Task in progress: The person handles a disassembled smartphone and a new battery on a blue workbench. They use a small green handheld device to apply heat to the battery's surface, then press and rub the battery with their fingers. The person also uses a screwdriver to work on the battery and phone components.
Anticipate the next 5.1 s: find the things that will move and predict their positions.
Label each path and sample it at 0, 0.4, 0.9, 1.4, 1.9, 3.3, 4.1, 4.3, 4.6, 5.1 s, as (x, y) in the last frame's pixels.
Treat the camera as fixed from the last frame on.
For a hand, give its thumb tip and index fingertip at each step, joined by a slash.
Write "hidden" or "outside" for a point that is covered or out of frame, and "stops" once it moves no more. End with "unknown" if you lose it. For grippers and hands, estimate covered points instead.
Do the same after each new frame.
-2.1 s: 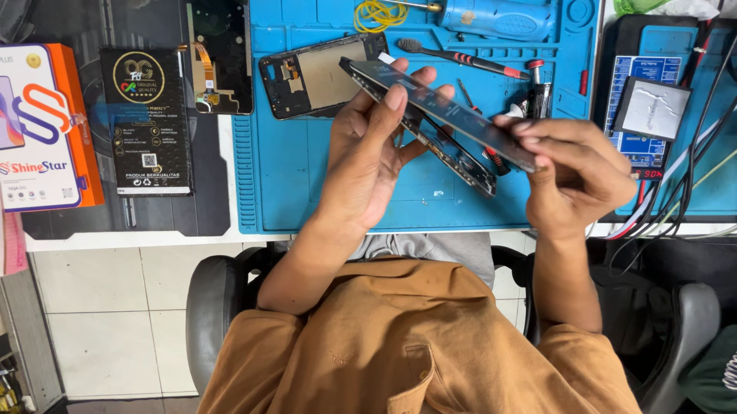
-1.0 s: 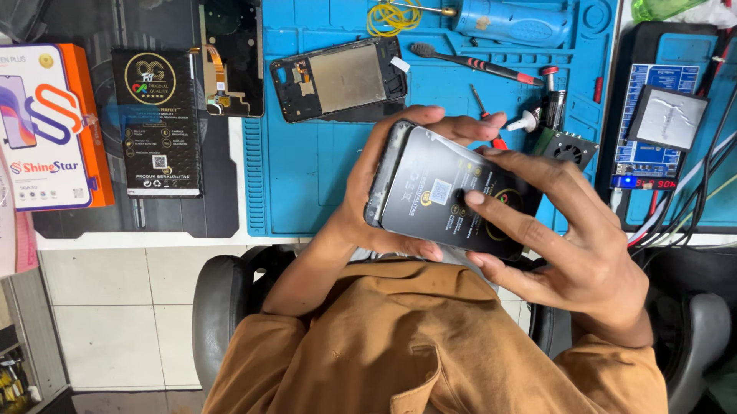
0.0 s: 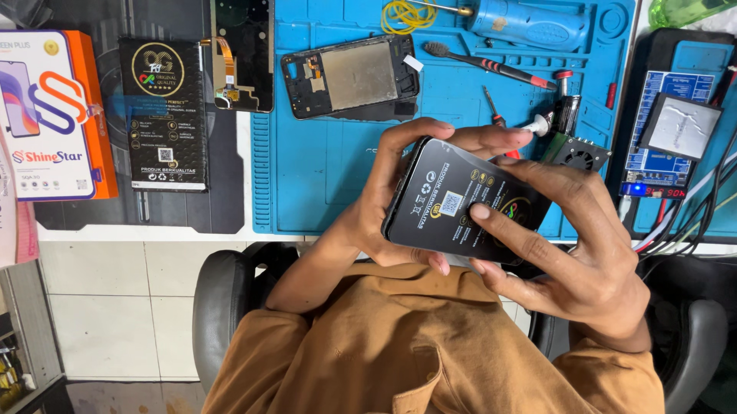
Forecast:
smartphone with black labeled replacement screen: (470, 205) (467, 205) (473, 201) (479, 200) (482, 199) (485, 206) stops
left hand: (447, 269)/(446, 127) (447, 271)/(442, 128) (457, 272)/(434, 132) (417, 248)/(448, 174) (428, 247)/(444, 120) (439, 255)/(461, 138) (437, 264)/(464, 143) (438, 263)/(464, 142) stops
right hand: (471, 258)/(480, 207) (470, 255)/(476, 206) (474, 254)/(471, 204) (478, 250)/(477, 199) (483, 256)/(460, 201) (486, 269)/(450, 211) (488, 271)/(448, 210) (488, 270)/(451, 210) (487, 265)/(451, 209) (482, 268)/(448, 209)

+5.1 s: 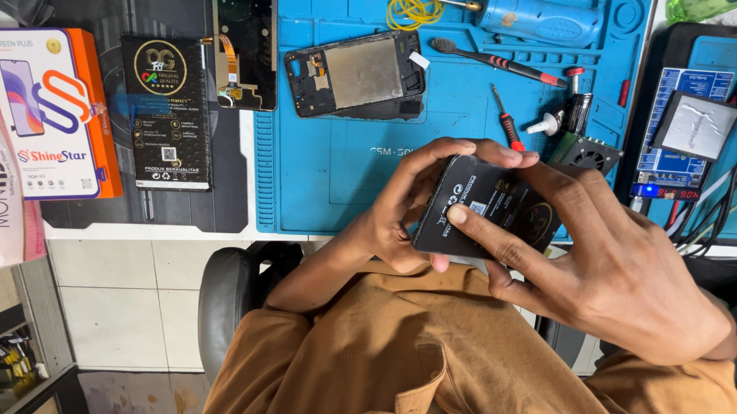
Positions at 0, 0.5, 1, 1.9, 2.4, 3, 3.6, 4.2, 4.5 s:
smartphone with black labeled replacement screen: (488, 210) (487, 211) (488, 210) (488, 210) (486, 208) (486, 208) (486, 208) (503, 186) (498, 181)
left hand: (445, 268)/(471, 145) (447, 267)/(471, 147) (445, 268)/(473, 147) (449, 268)/(475, 144) (446, 265)/(470, 139) (442, 264)/(473, 138) (435, 263)/(470, 129) (466, 237)/(472, 133) (460, 181)/(450, 139)
right hand: (485, 272)/(451, 213) (486, 262)/(456, 209) (485, 259)/(456, 210) (487, 253)/(452, 205) (481, 249)/(448, 200) (473, 253)/(446, 199) (462, 251)/(444, 196) (476, 226)/(469, 170) (463, 211)/(468, 156)

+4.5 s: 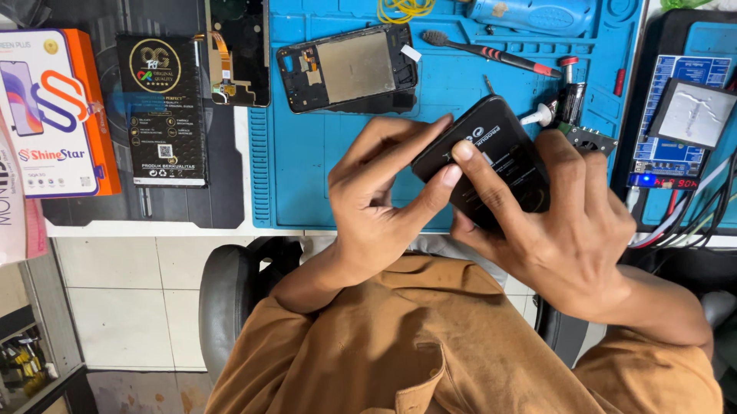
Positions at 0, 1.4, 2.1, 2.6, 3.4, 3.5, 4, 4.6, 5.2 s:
smartphone with black labeled replacement screen: (489, 167) (465, 201) (581, 81) (480, 137) (468, 156) (467, 151) (468, 143) stops
left hand: (452, 168)/(440, 126) (447, 122)/(458, 123) (478, 151)/(446, 91) (432, 134)/(415, 97) (455, 146)/(448, 114) (455, 140)/(449, 118) (458, 136)/(450, 123) (466, 143)/(443, 129) (465, 143)/(443, 129)
right hand: (458, 199)/(459, 141) (504, 135)/(510, 118) (684, 95)/(689, 85) (466, 201)/(469, 202) (515, 147)/(532, 136) (515, 149)/(531, 139) (491, 144)/(524, 136) (492, 143)/(521, 136) (485, 145)/(523, 137)

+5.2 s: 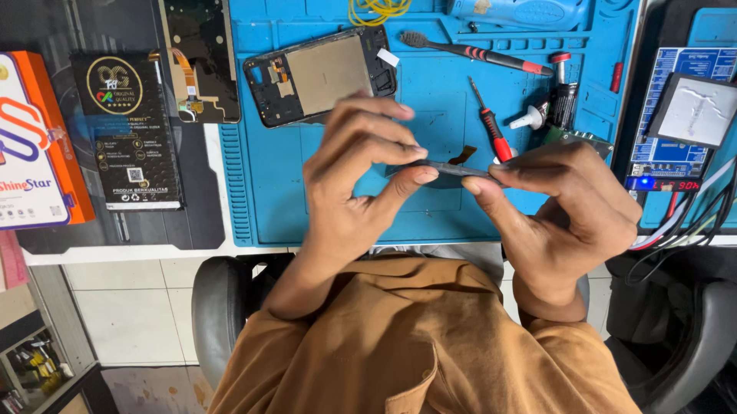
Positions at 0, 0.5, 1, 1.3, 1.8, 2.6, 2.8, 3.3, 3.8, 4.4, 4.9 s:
smartphone with black labeled replacement screen: (449, 173) (436, 170) (442, 145) (444, 132) (444, 136) (431, 153) (435, 146) (439, 123) (437, 129) (443, 150) (426, 264)
left hand: (441, 171)/(416, 156) (415, 174)/(394, 145) (405, 158)/(396, 103) (402, 165)/(412, 71) (405, 139)/(419, 78) (426, 116)/(396, 112) (426, 121)/(403, 98) (393, 170)/(421, 56) (399, 138)/(415, 72) (404, 187)/(421, 123) (360, 329)/(340, 176)
right hand: (464, 170)/(505, 162) (478, 156)/(501, 142) (458, 160)/(506, 102) (458, 172)/(507, 73) (462, 157)/(504, 80) (481, 115)/(499, 113) (486, 112)/(506, 100) (451, 158)/(501, 57) (462, 146)/(500, 65) (447, 176)/(504, 131) (464, 306)/(473, 312)

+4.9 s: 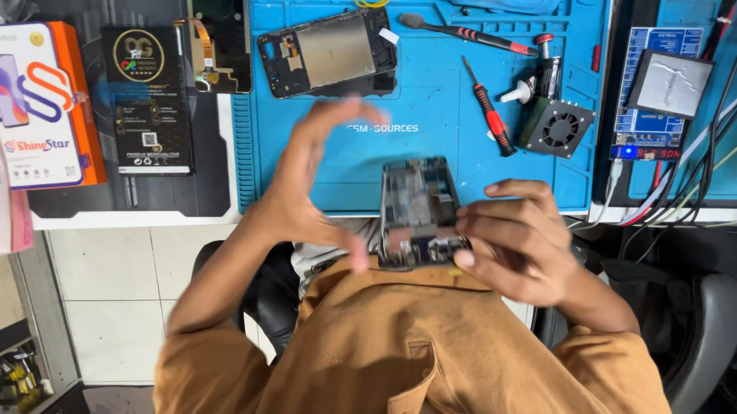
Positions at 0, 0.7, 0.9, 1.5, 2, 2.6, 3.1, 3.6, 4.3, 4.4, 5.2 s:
smartphone with black labeled replacement screen: (421, 214) (473, 158) (469, 148) (430, 125) (407, 120) (413, 131) (433, 128) (436, 127) (435, 129) (442, 137) (440, 131)
left hand: (361, 271)/(348, 107) (427, 179)/(493, 153) (415, 155)/(482, 142) (376, 131)/(456, 115) (350, 115)/(433, 105) (355, 117)/(442, 111) (385, 106)/(466, 104) (388, 108)/(470, 113) (393, 110)/(467, 112) (402, 109)/(468, 109) (398, 117)/(467, 117)
right hand: (458, 255)/(467, 251) (541, 139)/(685, 92) (478, 140)/(648, 96) (417, 168)/(624, 134) (389, 158)/(578, 88) (397, 163)/(585, 94) (419, 150)/(624, 97) (410, 153)/(610, 97) (431, 158)/(546, 125) (436, 139)/(565, 101) (424, 171)/(498, 142)

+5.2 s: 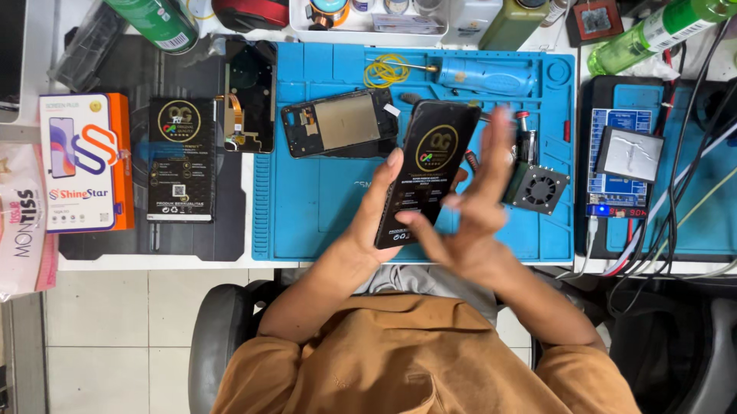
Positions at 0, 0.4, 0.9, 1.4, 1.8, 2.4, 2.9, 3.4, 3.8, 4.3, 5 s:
smartphone with black labeled replacement screen: (426, 171) (439, 180) (439, 171) (443, 168) (446, 175) (447, 178) (436, 192) (429, 177) (432, 159) stops
left hand: (392, 161)/(448, 163) (410, 155)/(456, 170) (412, 153)/(450, 173) (412, 147)/(471, 158) (416, 153)/(465, 161) (415, 156)/(469, 165) (395, 174)/(462, 174) (419, 172)/(399, 125) (425, 145)/(411, 126) (430, 141)/(411, 131) (425, 140)/(415, 131)
right hand: (415, 202)/(471, 176) (434, 164)/(502, 144) (435, 175)/(498, 154) (450, 182)/(515, 160) (447, 179)/(528, 150) (451, 174)/(558, 138) (494, 155)/(500, 136) (473, 156)/(479, 148) (460, 142)/(466, 134) (447, 136)/(466, 132) (451, 142)/(467, 133)

